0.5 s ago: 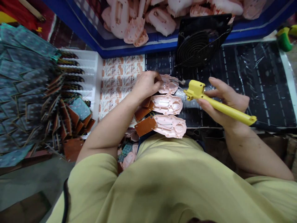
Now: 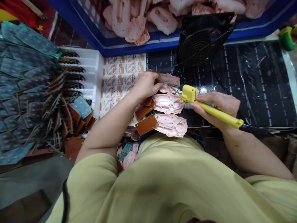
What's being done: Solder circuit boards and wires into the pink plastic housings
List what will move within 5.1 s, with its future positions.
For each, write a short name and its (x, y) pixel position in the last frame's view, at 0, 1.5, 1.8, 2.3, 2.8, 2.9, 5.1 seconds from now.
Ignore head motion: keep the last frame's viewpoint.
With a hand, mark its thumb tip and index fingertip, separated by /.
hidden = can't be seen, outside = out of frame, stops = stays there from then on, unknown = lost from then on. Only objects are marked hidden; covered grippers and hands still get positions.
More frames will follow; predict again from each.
yellow soldering gun: (199, 101) (207, 99) (224, 104) (189, 117) (192, 108) (195, 104) (241, 85)
pink housing with circuit board: (169, 83) (169, 83) (169, 83) (166, 82) (159, 82) (166, 93) hidden
left hand: (160, 85)/(161, 86) (160, 85)/(162, 85) (160, 85)/(162, 85) (161, 84)/(160, 73) (155, 94)/(154, 85) (162, 106)/(159, 89) unknown
right hand: (188, 106)/(195, 103) (194, 104)/(202, 97) (209, 116)/(219, 90) (177, 143)/(179, 124) (177, 128)/(179, 117) (178, 126)/(182, 113) (212, 99)/(216, 94)

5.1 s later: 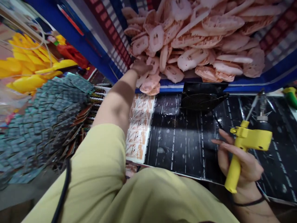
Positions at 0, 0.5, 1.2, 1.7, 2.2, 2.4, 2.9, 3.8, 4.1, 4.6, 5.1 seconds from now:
yellow soldering gun: (245, 144) (235, 143) (187, 130) (190, 139) (168, 108) (173, 108) (203, 106) (230, 150) (242, 152) (237, 149) (236, 151)
pink plastic housing: hidden hidden (176, 127) (172, 145) (174, 142) stops
pink plastic housing: hidden (166, 111) (170, 114) (170, 114) (163, 112) (163, 113) (182, 119) (211, 157) (222, 153) (220, 149) (210, 153)
pink plastic housing: hidden hidden hidden hidden hidden hidden (179, 125) (196, 124) (201, 130) (188, 115) (153, 102)
pink plastic housing: hidden (150, 129) (154, 123) (156, 125) (152, 130) (149, 131) (155, 122) (146, 121) stops
pink plastic housing: hidden hidden (134, 117) (132, 109) (129, 107) stops
pink plastic housing: hidden hidden hidden (145, 117) (132, 123) stops
right hand: (215, 148)/(218, 147) (209, 149)/(214, 146) (180, 141)/(176, 136) (181, 152)/(180, 148) (170, 118)/(164, 113) (169, 119)/(168, 114) (181, 125)/(186, 114) (202, 161)/(215, 149) (211, 157)/(223, 148) (210, 156)/(220, 147) (207, 164)/(216, 152)

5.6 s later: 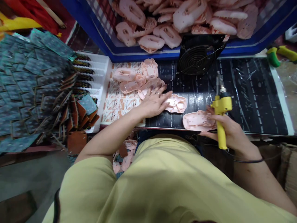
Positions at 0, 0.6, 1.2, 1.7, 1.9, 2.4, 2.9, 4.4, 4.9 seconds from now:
yellow soldering gun: (221, 111) (197, 106) (200, 97) (198, 100) (194, 102) (181, 102) (188, 106) hidden (209, 129)
pink plastic housing: (174, 103) (163, 99) (160, 94) stops
pink plastic housing: (199, 121) (178, 117) (172, 110) (172, 110) (170, 110) (166, 108) (166, 108) (174, 110) (174, 110)
green and brown circuit board: hidden hidden hidden (72, 103) (94, 104) (162, 116) (168, 122) hidden hidden
left hand: (167, 103)/(171, 92) (162, 104)/(163, 93) (124, 103)/(118, 98) (69, 104)/(70, 107) (74, 106)/(78, 111) (167, 134)/(163, 126) (165, 108)/(167, 106) (166, 111)/(165, 113) (168, 111)/(166, 113)
right hand: (201, 132)/(205, 117) (184, 127)/(184, 113) (182, 120)/(185, 107) (183, 114)/(184, 109) (182, 114)/(180, 108) (167, 113)/(172, 114) (174, 116)/(178, 117) unknown

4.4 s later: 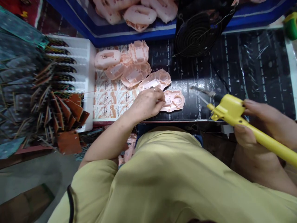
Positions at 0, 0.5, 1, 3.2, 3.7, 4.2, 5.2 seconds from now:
yellow soldering gun: hidden (211, 120) (221, 109) hidden (177, 71) (193, 83) (190, 91)
pink plastic housing: (155, 81) (155, 81) (155, 81) (155, 81) (155, 82) (173, 89) (172, 85)
pink plastic housing: (172, 101) (172, 101) (172, 100) (171, 108) (171, 110) (168, 110) (168, 110)
green and brown circuit board: hidden hidden hidden (135, 105) (138, 107) (143, 108) (143, 108)
left hand: (163, 102)/(163, 104) (165, 102)/(163, 104) (165, 103)/(163, 105) (164, 104)/(163, 107) (165, 104)/(166, 104) (97, 85)/(102, 90) (137, 77)/(132, 66)

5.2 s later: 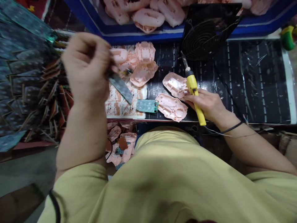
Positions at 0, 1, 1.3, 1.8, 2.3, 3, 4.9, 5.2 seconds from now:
yellow soldering gun: (194, 92) (225, 112) (218, 114) (226, 116) (227, 112) (217, 110) (246, 101) (222, 102)
pink plastic housing: (176, 85) (181, 92) (182, 91) (183, 91) (183, 91) (183, 91) (185, 92) (172, 112)
pink plastic housing: (171, 107) (171, 107) (171, 107) (171, 107) (171, 107) (171, 107) (171, 107) (168, 126)
green and brown circuit board: (121, 87) (145, 96) (151, 98) hidden hidden hidden hidden hidden
left hand: (146, 75)/(140, 65) (173, 87)/(174, 88) (173, 89)/(172, 91) (174, 90)/(173, 92) (176, 90)/(174, 92) (175, 87)/(176, 88) (184, 107)/(194, 87) (170, 122)/(179, 108)
right hand: (187, 102)/(182, 98) (217, 117)/(230, 102) (210, 119)/(215, 118) (213, 117)/(223, 114) (213, 116)/(226, 111) (207, 115)/(216, 115) (230, 115)/(232, 97) (203, 113)/(206, 108)

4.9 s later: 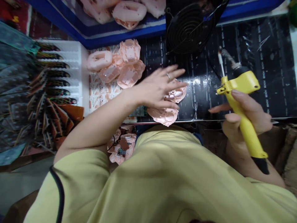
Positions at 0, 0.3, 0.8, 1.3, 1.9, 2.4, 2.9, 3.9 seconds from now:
yellow soldering gun: (239, 99) (212, 101) (194, 105) (203, 101) (185, 85) (188, 104) (195, 95) (184, 100)
pink plastic housing: (175, 92) (164, 113) hidden hidden hidden hidden hidden hidden
pink plastic housing: (163, 115) (159, 130) hidden hidden hidden hidden hidden hidden
pink plastic housing: (129, 51) (129, 51) (129, 51) (147, 63) (163, 95) (148, 92) stops
pink plastic housing: (131, 74) (131, 74) (131, 74) (149, 84) (148, 113) (164, 108) stops
left hand: (175, 107)/(186, 85) (163, 124)/(171, 109) (120, 159)/(129, 139) (156, 86)/(153, 71) (146, 118)/(147, 99) (134, 90)/(134, 82) (42, 75)/(35, 75) (47, 66)/(44, 62)
right hand: (221, 116)/(225, 94) (195, 113)/(195, 109) (181, 114)/(179, 114) (185, 111)/(183, 110) (179, 102)/(174, 98) (183, 115)/(173, 112) (182, 109)/(178, 107) (177, 114)/(170, 107)

